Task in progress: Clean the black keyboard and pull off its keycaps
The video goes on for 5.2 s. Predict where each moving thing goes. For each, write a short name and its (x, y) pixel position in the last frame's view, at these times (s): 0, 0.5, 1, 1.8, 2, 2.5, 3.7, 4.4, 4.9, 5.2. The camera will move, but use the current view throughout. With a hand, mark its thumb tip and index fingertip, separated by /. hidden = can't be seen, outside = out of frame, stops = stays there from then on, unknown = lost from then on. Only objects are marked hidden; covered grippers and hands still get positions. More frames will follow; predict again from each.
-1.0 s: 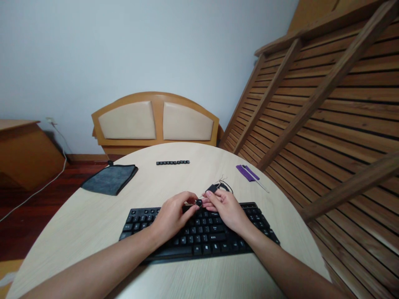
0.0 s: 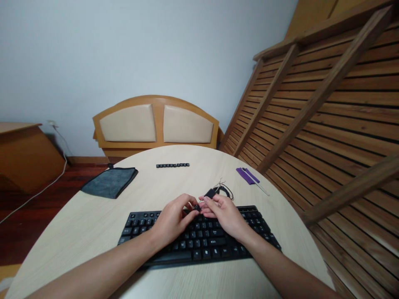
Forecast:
black wire keycap puller: (211, 194) (212, 192) (211, 193) (212, 192) (212, 194) (212, 194) (211, 195) (223, 187) (217, 192) (214, 195)
black keycap: (198, 208) (199, 208) (198, 208) (193, 171) (192, 165) stops
left hand: (196, 211)/(197, 208) (197, 212)/(204, 206) (197, 213)/(203, 203) (191, 173)/(193, 170) (190, 167)/(193, 166) (189, 165)/(191, 164) (191, 166)/(192, 164) (195, 182)/(195, 176) (202, 223)/(201, 209) (200, 223)/(200, 211)
right hand: (202, 196)/(198, 201) (203, 194)/(199, 200) (203, 194)/(198, 197) (205, 193)/(200, 199) (205, 195)/(200, 202) (205, 195)/(200, 203) (203, 196)/(200, 206) (216, 189)/(214, 189) (211, 194)/(209, 196) (209, 197)/(207, 199)

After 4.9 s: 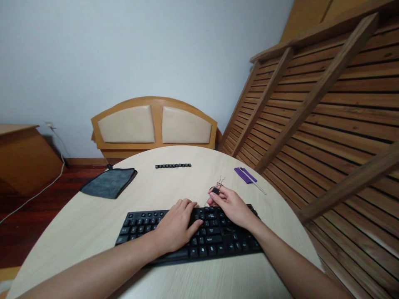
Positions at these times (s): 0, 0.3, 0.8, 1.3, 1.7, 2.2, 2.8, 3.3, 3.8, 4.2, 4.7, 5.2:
black wire keycap puller: (215, 191) (213, 193) (207, 199) (212, 190) (209, 193) (210, 192) (210, 192) (210, 192) (208, 194) (209, 193) (205, 201) (205, 201)
black keycap: hidden (205, 209) (205, 209) (206, 207) (198, 209) (197, 206) (198, 208) (198, 207) (198, 210) (194, 174) (196, 162) (194, 164)
left hand: (201, 221)/(200, 208) (199, 221)/(199, 210) (199, 221)/(198, 210) (198, 221)/(198, 210) (199, 214)/(198, 205) (197, 209)/(198, 206) (199, 211)/(203, 205) (198, 212)/(203, 205) (199, 215)/(202, 210) (195, 177)/(194, 175) (197, 164)/(198, 163) (194, 167)/(195, 165)
right hand: (210, 193)/(208, 195) (208, 196)/(205, 197) (203, 201)/(208, 210) (207, 192)/(207, 200) (202, 197)/(199, 202) (203, 195)/(198, 200) (203, 194)/(197, 198) (204, 195)/(197, 199) (201, 197)/(197, 204) (200, 198)/(200, 205) (198, 203)/(198, 213) (197, 203)/(198, 212)

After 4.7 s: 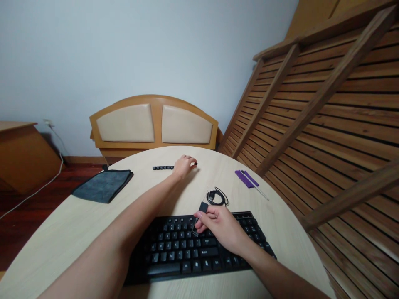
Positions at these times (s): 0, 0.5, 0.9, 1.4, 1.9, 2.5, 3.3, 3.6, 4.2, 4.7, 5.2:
black keyboard: (186, 244) (186, 244) (186, 244) (186, 244) (186, 244) (185, 244) (172, 248) stops
black wire keycap puller: (203, 208) (204, 208) (204, 209) (205, 204) (207, 199) (199, 200) (190, 204) (189, 203) (192, 209) (187, 200) (185, 198)
left hand: (196, 165)/(197, 164) (194, 168)/(194, 166) (193, 167)/(193, 166) (196, 167)/(196, 162) (211, 200)/(207, 205) (205, 204)/(198, 204) (193, 208)/(195, 209) (193, 207)/(194, 210) (194, 214)/(193, 218) (193, 205)/(187, 209) (193, 204)/(186, 208)
right hand: (195, 211)/(196, 221) (194, 211)/(195, 220) (194, 211)/(195, 221) (198, 207)/(198, 218) (204, 204)/(206, 214) (212, 226)/(207, 215) (196, 228)/(193, 217) (197, 225)/(192, 217) (198, 220)/(192, 218) (194, 221)/(191, 216) (194, 224)/(188, 218)

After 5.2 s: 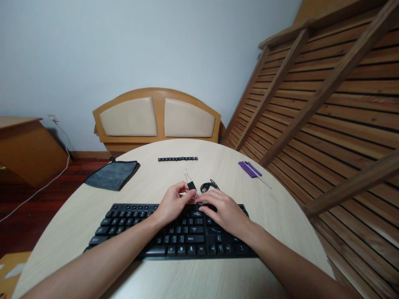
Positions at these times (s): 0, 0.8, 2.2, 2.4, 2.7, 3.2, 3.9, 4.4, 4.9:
black wire keycap puller: (191, 186) (192, 189) (192, 189) (195, 189) (197, 189) (201, 192) (205, 195) (197, 190) (197, 190)
black keycap: (199, 203) (208, 157) (198, 158) stops
left hand: (199, 191)/(192, 195) (197, 192)/(194, 198) (197, 192)/(195, 199) (199, 193)/(197, 199) (201, 194)/(200, 199) (206, 197)/(203, 202) (208, 200)/(205, 206) (205, 194)/(200, 198) (204, 194)/(203, 196)
right hand: (200, 209)/(195, 204) (209, 161)/(207, 158) (200, 162)/(198, 158) (204, 166)/(204, 158) (217, 170)/(216, 170) (212, 200)/(211, 204) (212, 201)/(208, 206) (206, 207)/(203, 203) (207, 203)/(203, 198)

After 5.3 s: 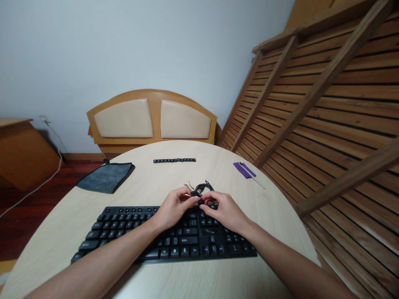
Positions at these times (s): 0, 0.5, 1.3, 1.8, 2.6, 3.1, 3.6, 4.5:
black keycap: (201, 202) (201, 201) (200, 204) (199, 208) (208, 164) (200, 160) stops
right hand: (202, 206)/(200, 202) (204, 206)/(200, 197) (201, 207)/(194, 201) (200, 210)/(196, 206) (208, 166)/(206, 164) (201, 162)/(200, 160) (199, 161)/(198, 159) (212, 184)/(211, 185)

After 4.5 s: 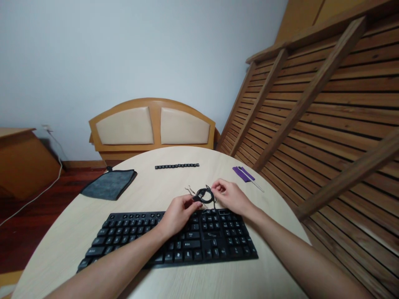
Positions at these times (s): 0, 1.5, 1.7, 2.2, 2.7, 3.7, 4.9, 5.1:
black wire keycap puller: (197, 199) (207, 201) (205, 197) (202, 194) stops
black keycap: (207, 211) (207, 211) (208, 211) (209, 207) (206, 212) (210, 167) (201, 164) (201, 165)
right hand: (213, 188)/(212, 190) (212, 213)/(208, 213) (210, 213)/(207, 211) (209, 212)/(206, 207) (207, 218)/(206, 205) (211, 170)/(208, 167) (203, 166)/(201, 163) (205, 169)/(203, 163)

